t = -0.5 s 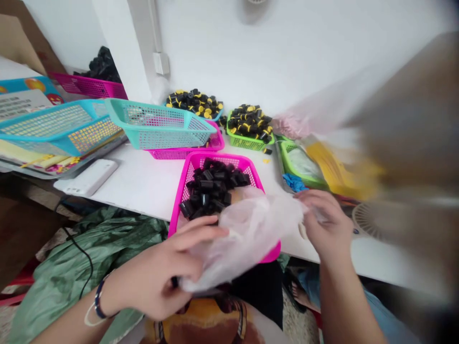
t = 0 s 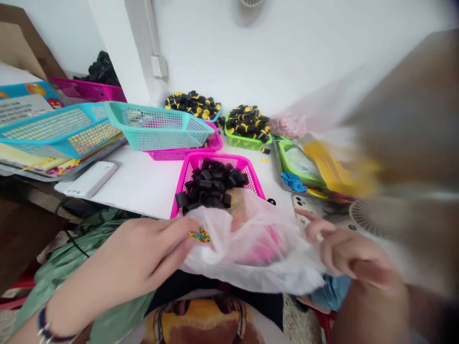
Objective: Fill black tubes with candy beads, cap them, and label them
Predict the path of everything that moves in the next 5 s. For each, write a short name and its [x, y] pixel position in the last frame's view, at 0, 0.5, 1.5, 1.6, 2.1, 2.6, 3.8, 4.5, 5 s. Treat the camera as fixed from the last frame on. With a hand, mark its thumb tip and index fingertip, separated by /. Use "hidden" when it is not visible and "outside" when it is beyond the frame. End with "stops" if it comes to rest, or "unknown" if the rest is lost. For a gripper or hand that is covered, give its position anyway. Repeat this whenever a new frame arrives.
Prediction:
translucent plastic bag of candy beads: [247, 247] [227, 238] [214, 223] [214, 224] [225, 232] stops
black tube with pink center: [271, 202] [271, 202] [212, 227] [198, 231] [201, 228] [208, 227] [206, 229] [165, 254] [124, 244]
small pink scoop: hidden hidden hidden hidden [237, 229] [231, 227] [223, 221] [233, 218] [233, 218]
left hand: [176, 247]/[194, 237] [244, 282]/[245, 281] [196, 235]/[208, 219] [209, 248]/[217, 221] [214, 235]/[211, 226] [213, 233]/[218, 220] [216, 236]/[218, 221] [178, 268]/[185, 244] [129, 257]/[129, 232]
right hand: [349, 266]/[347, 279] [265, 200]/[265, 198] [216, 239]/[222, 216] [213, 234]/[224, 214] [234, 229]/[238, 231] [229, 232]/[222, 230] [219, 227]/[213, 225] [218, 196]/[208, 198] [195, 177]/[197, 175]

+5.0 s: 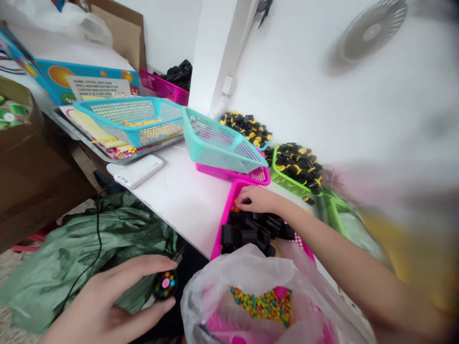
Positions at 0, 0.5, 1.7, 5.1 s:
translucent plastic bag of candy beads: [265, 301] [265, 301] [265, 301] [275, 266]
black tube with pink center: [165, 285] [180, 272] outside hidden
left hand: [161, 298]/[172, 268] [180, 283]/[188, 261] outside [295, 289]/[290, 268]

